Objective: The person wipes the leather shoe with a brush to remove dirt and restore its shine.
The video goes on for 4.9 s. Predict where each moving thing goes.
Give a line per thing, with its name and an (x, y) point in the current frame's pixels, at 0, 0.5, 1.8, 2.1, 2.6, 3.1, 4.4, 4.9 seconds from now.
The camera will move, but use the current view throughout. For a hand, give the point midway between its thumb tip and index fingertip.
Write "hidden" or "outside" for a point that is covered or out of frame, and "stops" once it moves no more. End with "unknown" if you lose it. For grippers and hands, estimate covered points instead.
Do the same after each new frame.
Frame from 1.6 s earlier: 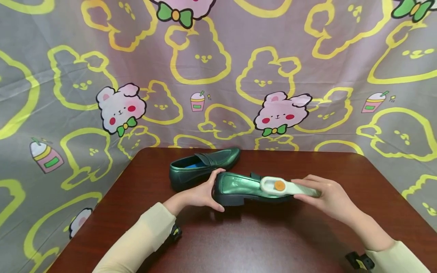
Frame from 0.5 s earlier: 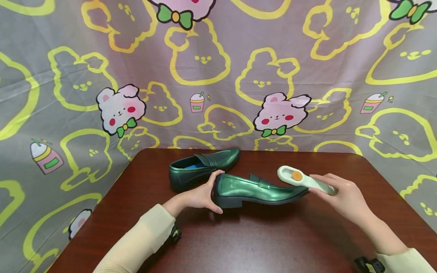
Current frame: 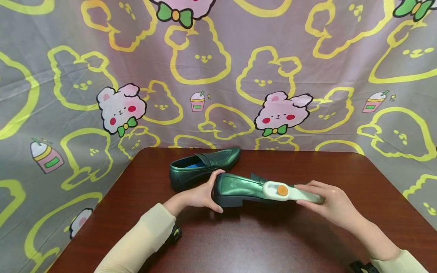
green leather loafer: (257, 190) (257, 190) (258, 189) (259, 189) (258, 190) (258, 190) (252, 193) (253, 201)
pale green shoe brush with orange button: (292, 193) (298, 190) (310, 190) (323, 180) (314, 190) (328, 185) (315, 182) (311, 182)
left hand: (224, 190) (224, 191) (224, 190) (224, 190) (224, 190) (224, 190) (215, 191) (217, 199)
right hand: (298, 196) (304, 194) (316, 195) (327, 185) (320, 195) (334, 190) (321, 187) (318, 186)

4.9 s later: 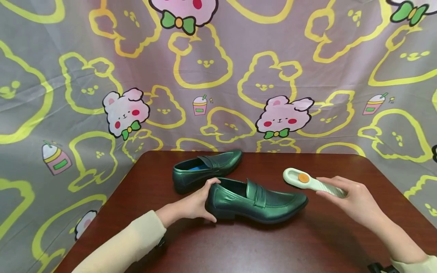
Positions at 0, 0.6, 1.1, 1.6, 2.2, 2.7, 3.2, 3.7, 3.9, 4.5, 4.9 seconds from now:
pale green shoe brush with orange button: (312, 183) (315, 186) (313, 184) (311, 184) (300, 182) (271, 183) (268, 183) (268, 181) (265, 197) (269, 196) (271, 193)
left hand: (219, 200) (215, 198) (217, 195) (220, 188) stops
right hand: (319, 187) (321, 190) (318, 189) (316, 188) (305, 187) (276, 185) (273, 183) (271, 186) (270, 197) (273, 199) (274, 197)

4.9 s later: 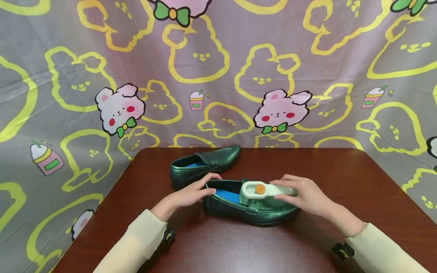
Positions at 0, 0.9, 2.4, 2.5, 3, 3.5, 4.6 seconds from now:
pale green shoe brush with orange button: (269, 190) (269, 190) (269, 187) (264, 198) (269, 172) (262, 173) (285, 181)
right hand: (272, 194) (273, 195) (273, 191) (270, 196) (273, 176) (267, 177) (288, 186)

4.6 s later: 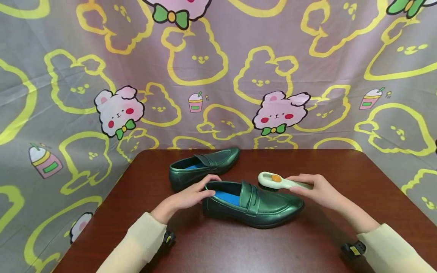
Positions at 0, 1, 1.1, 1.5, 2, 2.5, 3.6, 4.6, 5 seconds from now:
pale green shoe brush with orange button: (284, 182) (289, 199) (293, 194) (282, 217) (292, 196) (288, 206) (299, 195) (291, 210) (308, 196)
right hand: (288, 187) (293, 202) (296, 199) (288, 217) (297, 199) (293, 209) (303, 200) (297, 212) (311, 203)

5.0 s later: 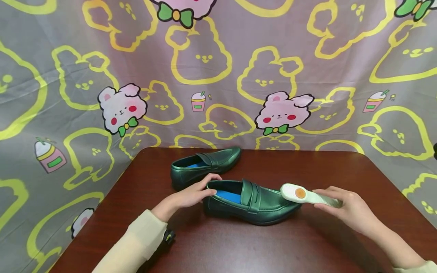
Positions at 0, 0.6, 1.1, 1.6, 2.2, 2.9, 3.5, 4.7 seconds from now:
pale green shoe brush with orange button: (309, 196) (317, 204) (299, 205) (308, 189) (307, 185) (300, 183) (298, 182) (265, 177)
right hand: (312, 203) (322, 206) (307, 206) (313, 194) (311, 190) (304, 187) (300, 187) (270, 182)

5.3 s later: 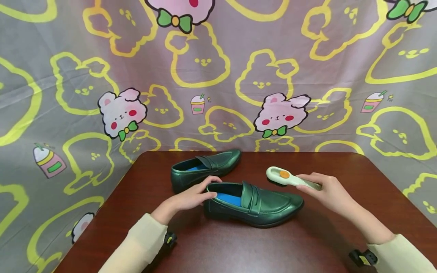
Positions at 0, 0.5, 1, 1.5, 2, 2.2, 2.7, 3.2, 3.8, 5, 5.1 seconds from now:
green leather loafer: (253, 204) (252, 204) (252, 204) (254, 207) (254, 210) (254, 209) (258, 209) (263, 197) (262, 205) stops
pale green shoe brush with orange button: (292, 179) (302, 183) (303, 183) (307, 183) (308, 183) (309, 184) (315, 184) (319, 182) (317, 181) stops
left hand: (219, 188) (221, 186) (221, 191) (220, 199) (219, 203) (219, 204) (220, 200) (228, 194) (223, 202) (221, 194) (222, 194)
right hand: (296, 183) (307, 187) (309, 188) (313, 188) (314, 188) (315, 188) (321, 189) (326, 186) (323, 185) stops

